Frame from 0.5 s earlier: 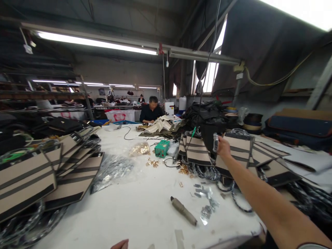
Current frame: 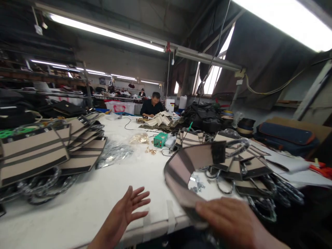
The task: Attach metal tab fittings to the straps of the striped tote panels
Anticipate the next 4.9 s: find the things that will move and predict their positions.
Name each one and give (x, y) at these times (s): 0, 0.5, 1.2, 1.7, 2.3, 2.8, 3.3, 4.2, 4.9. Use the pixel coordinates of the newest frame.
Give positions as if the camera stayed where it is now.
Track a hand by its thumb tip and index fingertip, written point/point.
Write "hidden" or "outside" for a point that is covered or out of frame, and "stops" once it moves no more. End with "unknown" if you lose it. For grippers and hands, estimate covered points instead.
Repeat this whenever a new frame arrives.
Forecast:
striped tote panel with wrapped handles: (183, 176) outside outside outside outside outside outside outside outside
left hand: (131, 185)/(145, 189) (103, 220)/(108, 224) outside outside outside outside outside (141, 212)/(141, 211) (142, 235)/(144, 214)
right hand: (211, 226)/(196, 214) outside unknown

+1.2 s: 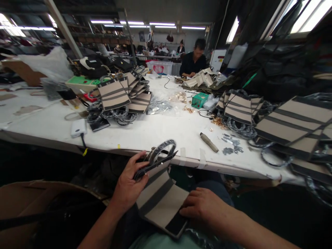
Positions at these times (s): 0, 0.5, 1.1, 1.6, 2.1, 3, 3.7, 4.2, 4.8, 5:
striped tote panel with wrapped handles: (162, 197) (162, 158) (178, 164) (176, 160) (180, 171) (165, 168) (160, 167) stops
left hand: (149, 172)/(151, 164) (145, 158)/(159, 151) (150, 166)/(169, 162) (148, 157)/(159, 150) (159, 154)/(167, 151) (178, 145)/(178, 145) (178, 157)/(180, 148) stops

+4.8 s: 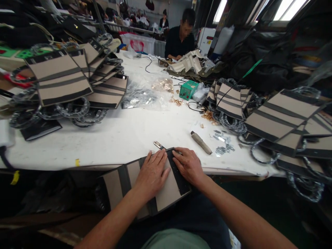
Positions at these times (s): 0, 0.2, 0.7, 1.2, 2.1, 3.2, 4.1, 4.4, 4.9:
square metal backing plate: hidden hidden hidden hidden (221, 149) (176, 170) stops
right hand: (175, 158)/(171, 152) (174, 158)/(170, 152) (174, 159)/(170, 153) (223, 145)/(220, 142) (224, 150)/(225, 149) (176, 168)/(171, 170) (219, 148)/(217, 146) (230, 139)/(227, 137) (223, 138)/(222, 139)

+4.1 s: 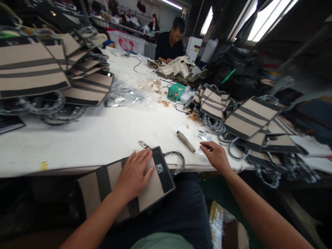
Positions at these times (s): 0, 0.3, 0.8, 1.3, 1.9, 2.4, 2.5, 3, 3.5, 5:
tape-wrapped hand tool: (186, 142) (186, 142) (186, 142) (186, 142) (186, 142) (186, 142) (186, 142) (186, 142) (186, 142) (162, 138)
narrow metal tab plate: hidden hidden (204, 136) (152, 152) (152, 153) (155, 153) (156, 155) (155, 154) (156, 153) hidden
left hand: (153, 168)/(153, 153) (152, 168)/(152, 153) (152, 167)/(152, 153) (153, 168)/(153, 153) (152, 169)/(152, 152) (153, 156)/(155, 154) stops
right hand: (202, 146)/(200, 145) (211, 139)/(209, 137) (205, 138)/(205, 139) (154, 154)/(151, 156) (155, 154)/(155, 156) (158, 150)/(160, 151) (168, 143)/(170, 145) (184, 139)/(185, 140) (161, 151)/(159, 150) (155, 134)/(158, 141)

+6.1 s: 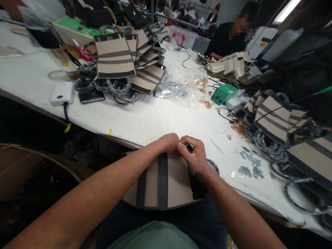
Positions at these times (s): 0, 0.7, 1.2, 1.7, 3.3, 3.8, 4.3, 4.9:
striped tote panel with wrapped handles: (161, 181) (163, 180) (164, 178) (163, 180) (164, 175) (163, 175) (160, 175) (161, 173)
tape-wrapped hand tool: (189, 147) (208, 144) (215, 143) hidden (213, 150) (221, 169) (216, 174) (215, 168)
narrow metal tab plate: hidden (189, 151) (190, 152) (188, 154) hidden (192, 156) stops
left hand: (181, 152)/(178, 149) (184, 152)/(178, 153) (184, 152)/(179, 152) (184, 152)/(179, 153) (186, 202)/(196, 177) stops
right hand: (178, 144)/(184, 153) (204, 136)/(205, 147) (205, 135)/(207, 145) unknown

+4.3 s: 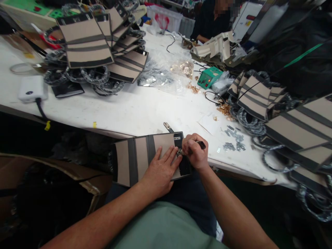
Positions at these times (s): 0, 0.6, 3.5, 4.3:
striped tote panel with wrapped handles: (149, 159) (151, 157) (227, 230) (202, 170)
tape-wrapped hand tool: (194, 147) (196, 143) (255, 191) (191, 134)
narrow metal tab plate: (177, 138) (177, 138) hidden (170, 171)
left hand: (174, 179)/(183, 156) (174, 178)/(182, 157) outside/(185, 191) (176, 160)/(178, 158)
right hand: (192, 138)/(194, 147) (199, 133)/(199, 141) (229, 203)/(224, 187) (186, 143)/(182, 138)

